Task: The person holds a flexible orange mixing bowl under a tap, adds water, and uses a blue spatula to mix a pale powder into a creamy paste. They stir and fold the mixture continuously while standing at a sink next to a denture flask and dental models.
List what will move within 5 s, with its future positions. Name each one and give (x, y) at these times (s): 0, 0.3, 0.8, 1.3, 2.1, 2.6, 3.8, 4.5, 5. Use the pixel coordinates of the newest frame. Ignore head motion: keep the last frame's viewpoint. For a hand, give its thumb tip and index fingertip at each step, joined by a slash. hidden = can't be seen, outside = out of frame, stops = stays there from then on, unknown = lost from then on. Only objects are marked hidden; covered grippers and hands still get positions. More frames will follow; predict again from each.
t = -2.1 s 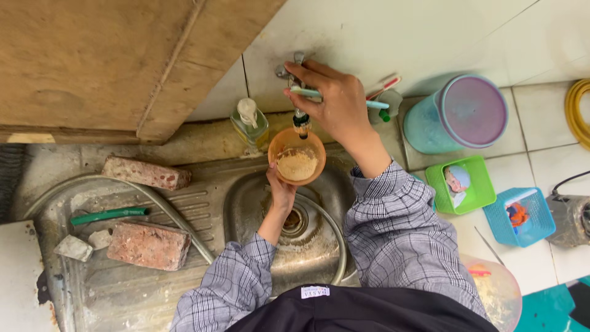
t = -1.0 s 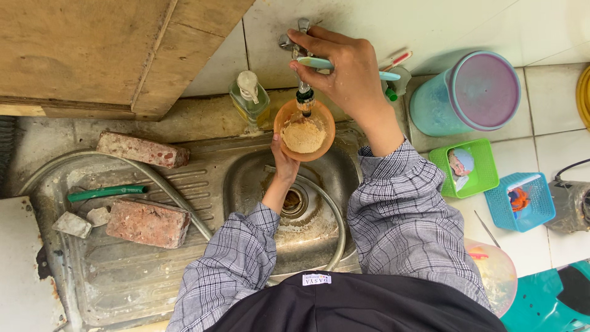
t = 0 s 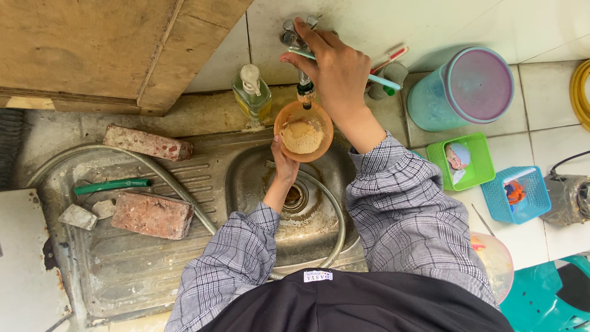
orange mixing bowl: (303, 131) (292, 139) (292, 140) (300, 140) (329, 179) (346, 195) (352, 199) (353, 201) (346, 191)
light blue spatula: (345, 69) (376, 76) (387, 159) (362, 173) (368, 201) (381, 223) (376, 234) (383, 229) (369, 231)
metal tap handle: (300, 34) (301, 18) (301, 18) hidden hidden hidden hidden hidden hidden
left hand: (274, 135)/(288, 121) (256, 138)/(281, 121) (258, 135)/(285, 122) (264, 135)/(289, 122) (296, 156)/(330, 154) (316, 167)/(352, 169) (325, 175)/(350, 170) (328, 177)/(354, 173) (319, 176)/(341, 160)
right hand: (281, 57)/(298, 21) (373, 80)/(394, 58) (388, 150)/(394, 136) (365, 188)/(367, 163) (381, 217)/(375, 201) (387, 240)/(388, 224) (381, 247)/(377, 229) (389, 246)/(382, 231) (372, 238)/(369, 221)

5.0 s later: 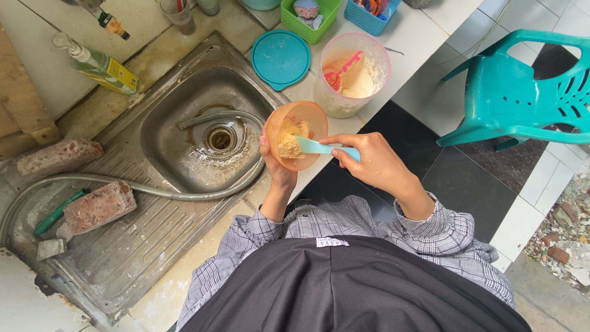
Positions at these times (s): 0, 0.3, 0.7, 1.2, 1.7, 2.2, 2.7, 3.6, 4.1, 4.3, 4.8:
orange mixing bowl: (296, 135) (299, 137) (303, 138) (298, 136) (303, 139) (309, 145) (298, 140) (301, 144) (292, 140) (290, 139) (295, 141)
light blue spatula: (327, 148) (320, 139) (332, 138) (335, 154) (333, 134) (331, 149) (331, 161) (327, 146) (336, 144) (325, 152) (317, 138)
left hand: (262, 138)/(276, 114) (258, 137)/(282, 118) (264, 136)/(287, 119) (267, 139)/(280, 116) (263, 139)/(289, 120) (267, 138)/(299, 125) (263, 142)/(277, 121) (261, 138)/(285, 121) (255, 137)/(269, 117) (252, 139)/(267, 119) (252, 139)/(276, 121)
right hand: (334, 152)/(321, 141) (339, 150)/(321, 140) (347, 149)/(329, 141) (341, 156)/(329, 147) (354, 150)/(329, 138) (349, 158)/(326, 150) (342, 161)/(328, 153) (355, 157)/(327, 149) (347, 146)/(333, 138) (333, 152)/(320, 145) (349, 150)/(316, 139)

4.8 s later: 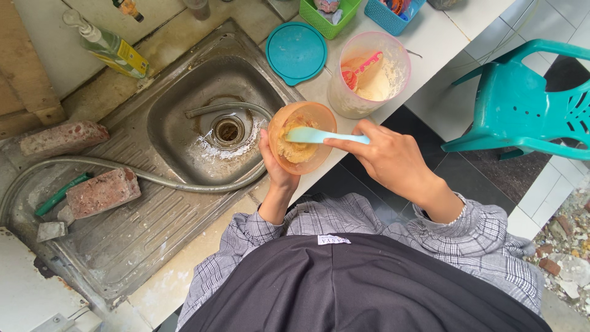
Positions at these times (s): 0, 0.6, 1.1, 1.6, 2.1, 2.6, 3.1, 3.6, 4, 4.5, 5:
orange mixing bowl: (302, 136) (309, 138) (298, 133) (291, 136) (250, 140) (204, 152) (209, 146) (221, 139) (213, 134) stops
light blue spatula: (328, 136) (335, 124) (334, 142) (327, 135) (266, 130) (214, 149) (215, 139) (246, 125) (265, 136) (230, 125) (216, 127)
left hand: (259, 132)/(285, 115) (269, 129)/(287, 112) (255, 135)/(273, 110) (249, 138)/(268, 113) (209, 154)/(218, 128) (177, 181)/(183, 151) (170, 171)/(175, 137) (179, 156)/(186, 125) (182, 160)/(176, 131) (172, 162)/(182, 130) (175, 161)/(182, 133)
right hand: (359, 152)/(328, 138) (363, 136)/(341, 122) (345, 150)/(330, 134) (357, 148)/(325, 135) (298, 130)/(271, 125) (225, 148)/(200, 141) (254, 137)/(213, 137) (276, 125)/(241, 127) (277, 132)/(262, 130) (266, 126)/(224, 127) (250, 131)/(211, 129)

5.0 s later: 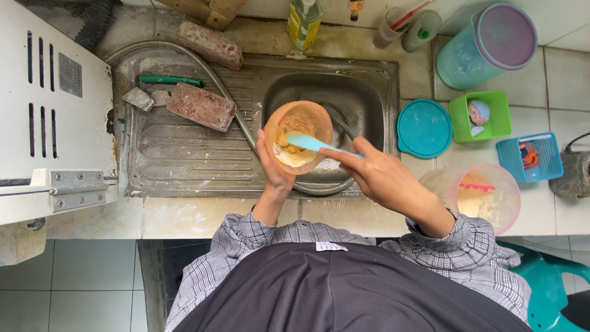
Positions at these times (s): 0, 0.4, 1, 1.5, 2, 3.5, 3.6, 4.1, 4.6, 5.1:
orange mixing bowl: (298, 136) (289, 132) (294, 152) (298, 153) (301, 140) (305, 138) (308, 141) (356, 193) (399, 234) (425, 295)
light blue spatula: (324, 148) (320, 151) (323, 171) (325, 174) (331, 160) (343, 160) (343, 161) (388, 208) (395, 280) outside
left hand: (259, 134)/(280, 117) (255, 131)/(274, 116) (262, 148)/(281, 135) (268, 149)/(287, 137) (271, 139)/(291, 127) (268, 135)/(293, 120) (268, 134)/(298, 121) (326, 167)/(355, 170) (374, 201)/(404, 205) (417, 253)/(439, 276)
right hand: (345, 172)/(321, 146) (354, 20)/outside outside (346, 64)/(338, 57) (332, 86)/(320, 82) outside (363, 65)/(383, 31) (400, 232)/(399, 216) (403, 289)/(398, 276) outside

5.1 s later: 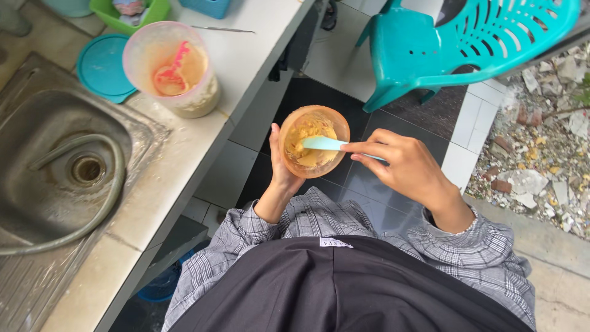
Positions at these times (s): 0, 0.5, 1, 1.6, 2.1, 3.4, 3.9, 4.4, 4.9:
orange mixing bowl: (314, 141) (343, 161) (353, 134) (369, 121) (369, 128) (362, 144) (361, 168) (356, 176) (353, 175)
light blue spatula: (340, 147) (371, 143) (363, 168) (406, 125) (398, 144) (402, 174) (398, 206) (390, 198) (380, 197)
left hand: (271, 127)/(307, 118) (312, 134)/(342, 141) (321, 109)/(349, 109) (339, 96)/(366, 103) (344, 101)/(369, 109) (334, 119)/(357, 117) (337, 139)/(367, 148) (329, 148)/(361, 158) (324, 147)/(354, 154)
right hand: (353, 161)/(341, 146) (386, 159)/(374, 146) (375, 174)/(364, 165) (405, 144)/(405, 127) (403, 158)/(402, 140) (409, 179)/(405, 169) (404, 219)/(401, 201) (394, 218)/(391, 200) (390, 216)/(384, 198)

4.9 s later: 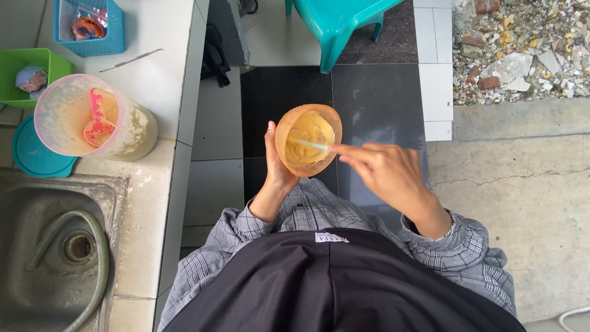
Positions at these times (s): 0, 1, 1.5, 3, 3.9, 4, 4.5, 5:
orange mixing bowl: (308, 139) (301, 146) (302, 143) (290, 132) (301, 144) (296, 143) (290, 140) (287, 135)
light blue spatula: (329, 148) (348, 139) (323, 152) (309, 157) (320, 119) (318, 120) (314, 151) (323, 140)
left hand: (266, 127)/(302, 119) (261, 135)/(296, 128) (264, 131)/(298, 124) (252, 128)/(282, 114) (263, 129)/(295, 123) (260, 131)/(291, 123) (249, 130)/(284, 119) (248, 124)/(279, 115)
right hand: (347, 162)/(333, 148) (360, 142)/(353, 136) (331, 166)/(322, 149) (322, 159)/(309, 154) (334, 131)/(315, 124) (335, 129)/(320, 119) (324, 157)/(310, 148) (333, 144)/(320, 134)

